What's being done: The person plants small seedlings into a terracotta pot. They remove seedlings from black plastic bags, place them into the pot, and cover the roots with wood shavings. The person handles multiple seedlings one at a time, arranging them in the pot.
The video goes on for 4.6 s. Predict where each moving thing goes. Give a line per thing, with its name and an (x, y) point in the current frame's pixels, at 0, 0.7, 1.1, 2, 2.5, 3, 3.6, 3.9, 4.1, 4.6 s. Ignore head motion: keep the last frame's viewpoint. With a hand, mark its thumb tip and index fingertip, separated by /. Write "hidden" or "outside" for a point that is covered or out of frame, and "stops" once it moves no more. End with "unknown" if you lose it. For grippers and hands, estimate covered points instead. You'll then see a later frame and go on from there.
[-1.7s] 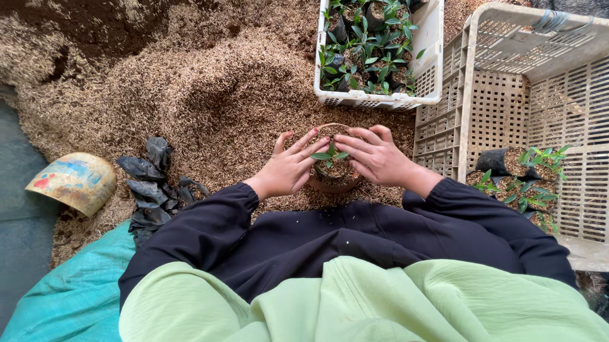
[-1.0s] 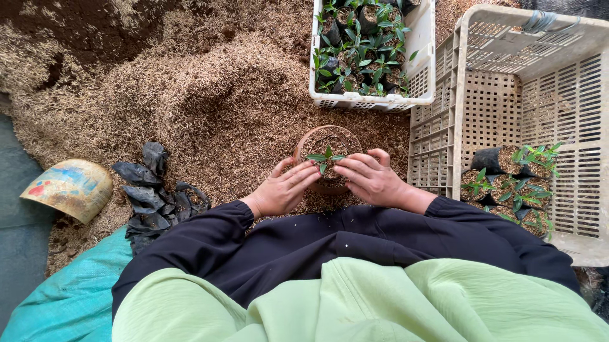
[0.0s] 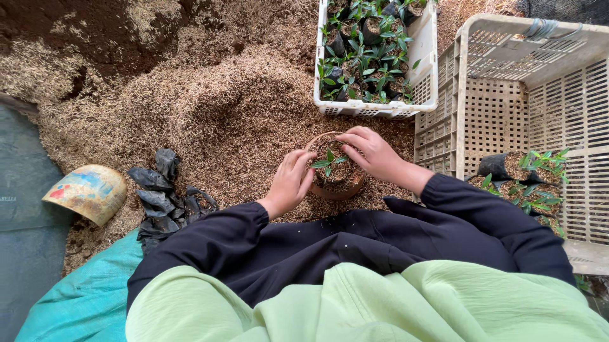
left hand: (310, 173)/(313, 156) (313, 183)/(325, 172) (307, 185)/(323, 174) (332, 143)/(335, 140) (274, 141)/(263, 150) (288, 170)/(278, 163) (314, 193)/(330, 173) (317, 180)/(327, 167) (310, 175)/(317, 160) (322, 202)/(331, 181)
right hand: (346, 151)/(341, 142) (349, 183)/(333, 174) (352, 180)/(339, 170) (340, 149)/(340, 144) (328, 171)/(309, 169) (306, 210)/(296, 206) (355, 200)/(345, 199) (342, 195)/(327, 190) (336, 190)/(320, 181) (366, 168)/(349, 161)

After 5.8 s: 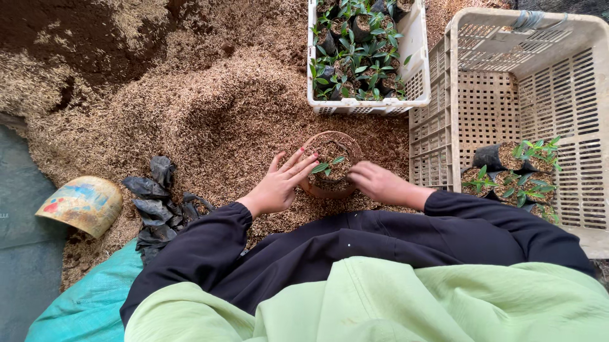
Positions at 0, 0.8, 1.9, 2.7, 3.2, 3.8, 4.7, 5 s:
left hand: (288, 188)/(316, 161) (292, 182)/(319, 157) (298, 181)/(315, 157) (302, 179)/(327, 148) (300, 167)/(319, 139) (298, 195)/(319, 178) (300, 181)/(319, 161) (302, 179)/(327, 155)
right hand: (358, 187)/(348, 173) (363, 155)/(355, 149) (352, 152)/(337, 149) (352, 186)/(332, 179) (356, 153)/(332, 150) (360, 184)/(340, 177) (361, 173)/(341, 164) (359, 164)/(337, 151)

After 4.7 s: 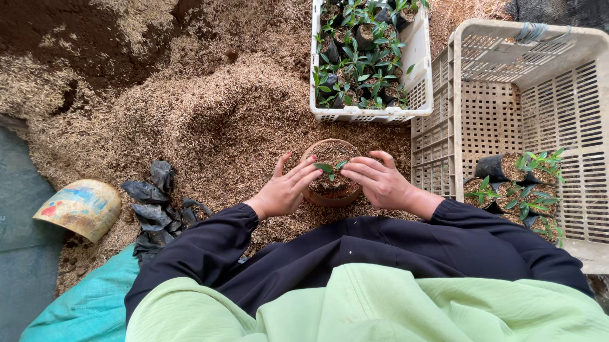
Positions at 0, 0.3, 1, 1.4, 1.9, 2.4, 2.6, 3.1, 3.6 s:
seedling in black plastic bag: (331, 176) (332, 176) (332, 174) (333, 160) (388, 108) (464, 135) (447, 147) (443, 162) (449, 163)
left hand: (301, 188)/(320, 169) (302, 186)/(328, 162) (321, 155)/(322, 150) (325, 135)/(319, 144) (358, 91)/(372, 104) (301, 151)/(306, 149) (279, 164)/(287, 167) (274, 169)/(280, 173) (226, 179)/(246, 165)
right hand: (362, 181)/(342, 172) (361, 172)/(338, 159) (344, 165)/(346, 164) (347, 144)/(355, 154) (427, 105)/(424, 125) (480, 131)/(473, 145) (462, 146)/(456, 157) (455, 169)/(458, 173) (467, 168)/(471, 175)

